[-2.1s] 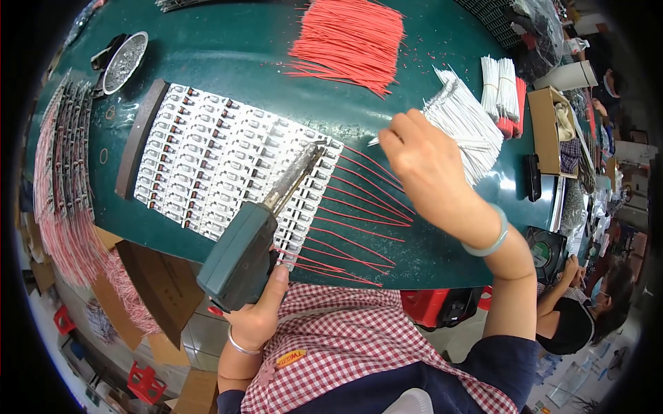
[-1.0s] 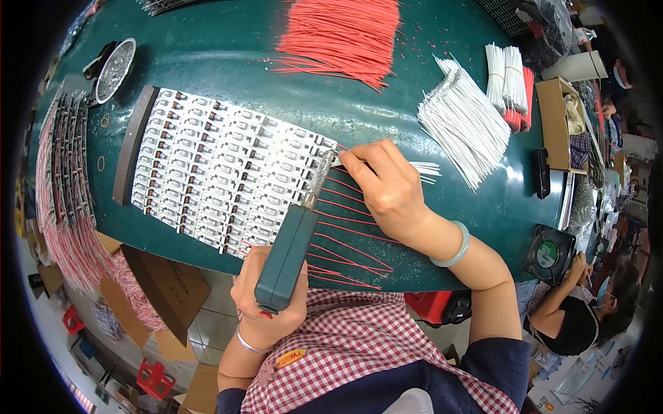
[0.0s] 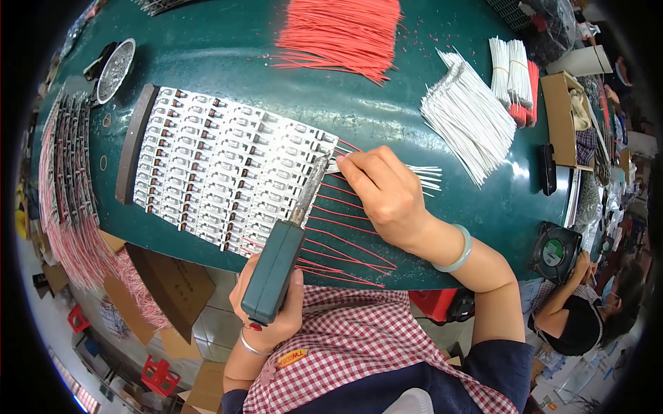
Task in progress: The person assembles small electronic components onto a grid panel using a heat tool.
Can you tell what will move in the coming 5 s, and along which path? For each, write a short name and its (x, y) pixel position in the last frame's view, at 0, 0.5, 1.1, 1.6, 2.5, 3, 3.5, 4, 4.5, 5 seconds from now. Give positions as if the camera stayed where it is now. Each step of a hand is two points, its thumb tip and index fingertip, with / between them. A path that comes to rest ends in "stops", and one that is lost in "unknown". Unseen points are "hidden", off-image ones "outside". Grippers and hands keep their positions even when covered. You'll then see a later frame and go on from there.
dark green soldering gun: (283, 243) (287, 246) (274, 255) (288, 256) (276, 266) (286, 264) (272, 272) (282, 272) (272, 279) (278, 278)
small bunch of white wires: (423, 176) (419, 177) (420, 187) (418, 189) (415, 194) (413, 194) (410, 189) (410, 201) stops
left hand: (294, 276)/(285, 261) (293, 276)/(288, 265) (287, 286)/(277, 270) (292, 282)/(288, 271) (288, 292)/(279, 280) (292, 292)/(286, 279) (287, 295)/(277, 283) (290, 295)/(283, 284) stops
right hand: (354, 183)/(343, 157) (348, 182)/(340, 159) (352, 192)/(341, 167) (347, 194)/(337, 170) (347, 203)/(335, 177) (344, 201)/(332, 176) (345, 203)/(333, 176) (343, 212)/(332, 187) (341, 210)/(330, 186) (339, 217)/(328, 193)

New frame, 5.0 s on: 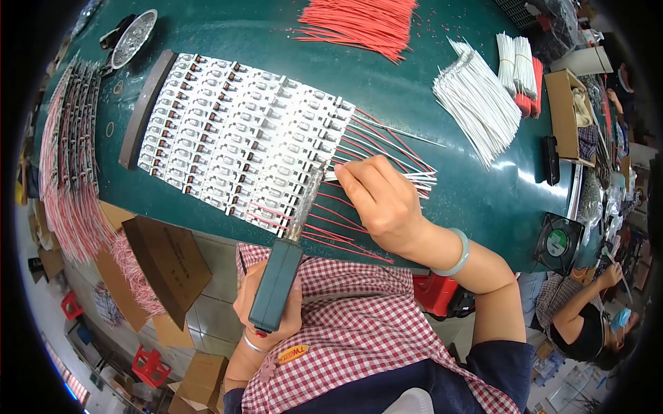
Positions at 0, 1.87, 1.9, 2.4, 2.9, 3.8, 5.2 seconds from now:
dark green soldering gun: (284, 258) (274, 269) (274, 269) (281, 266) (281, 266) (285, 266) (285, 269)
small bunch of white wires: (421, 181) (418, 188) (418, 188) (415, 195) (414, 196) (410, 201) (407, 205)
left hand: (293, 281)/(286, 268) (287, 289)/(280, 276) (287, 289)/(279, 276) (289, 288)/(283, 277) (290, 289)/(284, 280) stops
right hand: (352, 193)/(343, 166) (349, 199)/(338, 170) (349, 198)/(338, 170) (347, 206)/(335, 178) (344, 203)/(333, 177) (342, 209)/(331, 184) (340, 213)/(327, 192)

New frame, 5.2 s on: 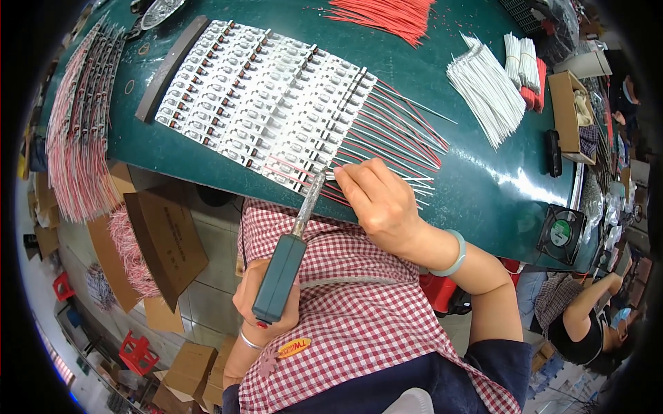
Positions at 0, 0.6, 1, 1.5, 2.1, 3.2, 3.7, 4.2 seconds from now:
dark green soldering gun: (289, 252) (276, 260) (284, 257) (285, 255) (260, 266) (278, 258) (285, 253) (272, 264)
small bunch of white wires: (420, 187) (419, 191) (418, 196) (417, 195) (418, 194) (413, 205) stops
left hand: (293, 275)/(285, 265) (286, 280)/(278, 267) (290, 278)/(283, 267) (288, 278)/(282, 270) (278, 284)/(265, 270) (286, 282)/(278, 270) (290, 277)/(284, 267) (283, 284)/(274, 272)

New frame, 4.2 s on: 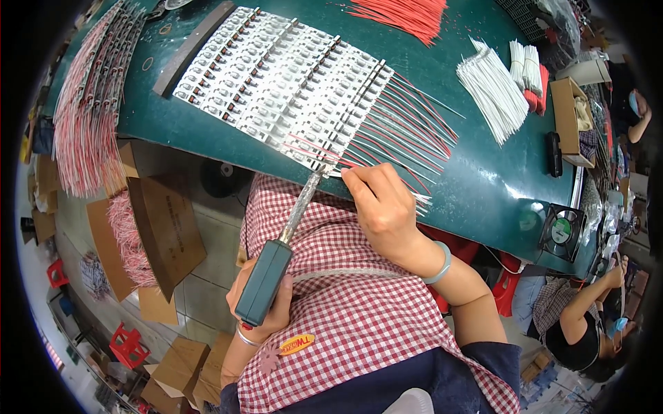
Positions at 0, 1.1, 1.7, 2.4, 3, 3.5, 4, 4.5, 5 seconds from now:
dark green soldering gun: (273, 257) (268, 264) (242, 255) (262, 245) (258, 252) (262, 244) (261, 243) (258, 248) (265, 236)
small bunch of white wires: (421, 202) (419, 206) (346, 174) (344, 174) (346, 174) (348, 170) (349, 170) (351, 163) (355, 161)
left hand: (283, 278)/(275, 265) (283, 281)/(273, 269) (263, 273)/(249, 257) (269, 269)/(261, 256) (269, 272)/(260, 259) (271, 268)/(262, 253) (269, 266)/(262, 256) (269, 270)/(261, 256) (272, 264)/(265, 251)
right hand: (355, 194)/(350, 170) (354, 199)/(344, 179) (328, 185)/(307, 162) (318, 184)/(308, 160) (323, 179)/(306, 160) (323, 178)/(312, 155) (321, 180)/(313, 157) (327, 172)/(316, 150) (331, 164)/(318, 149)

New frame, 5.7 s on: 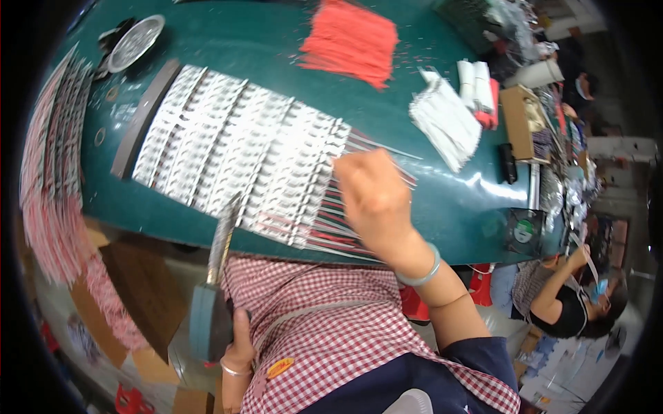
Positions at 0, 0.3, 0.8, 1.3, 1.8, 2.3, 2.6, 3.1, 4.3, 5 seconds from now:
dark green soldering gun: (207, 295) (201, 282) (202, 282) (212, 281) (208, 281) (234, 288) (241, 282) (240, 289) (245, 282) (245, 281)
small bunch of white wires: hidden (441, 130) (433, 133) (482, 136) (396, 184) (357, 207) (358, 210) (360, 213) (363, 200) (368, 198)
left hand: (239, 310)/(221, 292) (228, 302)/(216, 283) (229, 301)/(217, 283) (238, 298)/(222, 282) (240, 306)/(210, 284) (255, 310)/(241, 296) (257, 307)/(246, 298) (258, 310)/(246, 300) (255, 303)/(248, 295) (256, 304)/(247, 292)
right hand: (349, 172)/(343, 160) (429, 135)/(434, 122) (436, 127)/(435, 120) (435, 138)/(433, 135) (333, 190)/(312, 179) (296, 221)/(280, 197) (294, 222)/(281, 197) (295, 223)/(279, 199) (299, 219)/(283, 193) (305, 212)/(290, 186)

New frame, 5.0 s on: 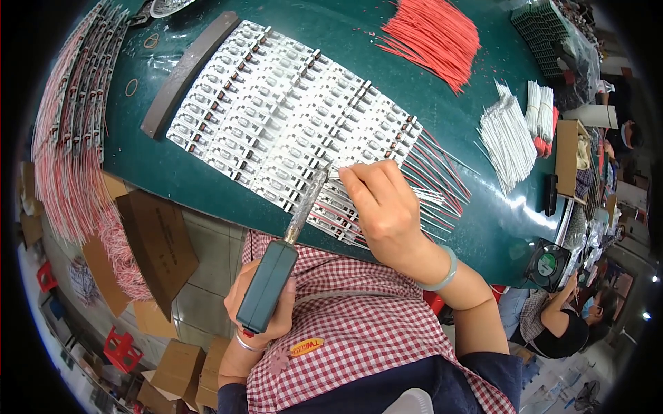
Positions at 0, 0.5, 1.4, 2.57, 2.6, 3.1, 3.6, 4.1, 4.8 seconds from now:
dark green soldering gun: (278, 257) (283, 253) (282, 249) (285, 243) (286, 241) (278, 248) (283, 240) (289, 237) (285, 232)
small bunch of white wires: (425, 197) (424, 195) (428, 189) (431, 190) (431, 190) (430, 186) (435, 180) (433, 182) (438, 173)
left hand: (286, 281)/(280, 268) (287, 278)/(283, 268) (288, 274)/(283, 261) (289, 270)/(284, 257) (291, 269)/(286, 255) (287, 272)/(282, 259) (289, 269)/(284, 252) (292, 265)/(288, 251) (290, 264)/(284, 247)
right hand: (356, 198)/(348, 169) (356, 197)/(343, 169) (359, 192)/(351, 160) (363, 187)/(357, 156) (363, 187)/(357, 156) (361, 188)/(356, 156) (366, 178)/(361, 147) (363, 182)/(359, 150) (369, 172)/(366, 141)

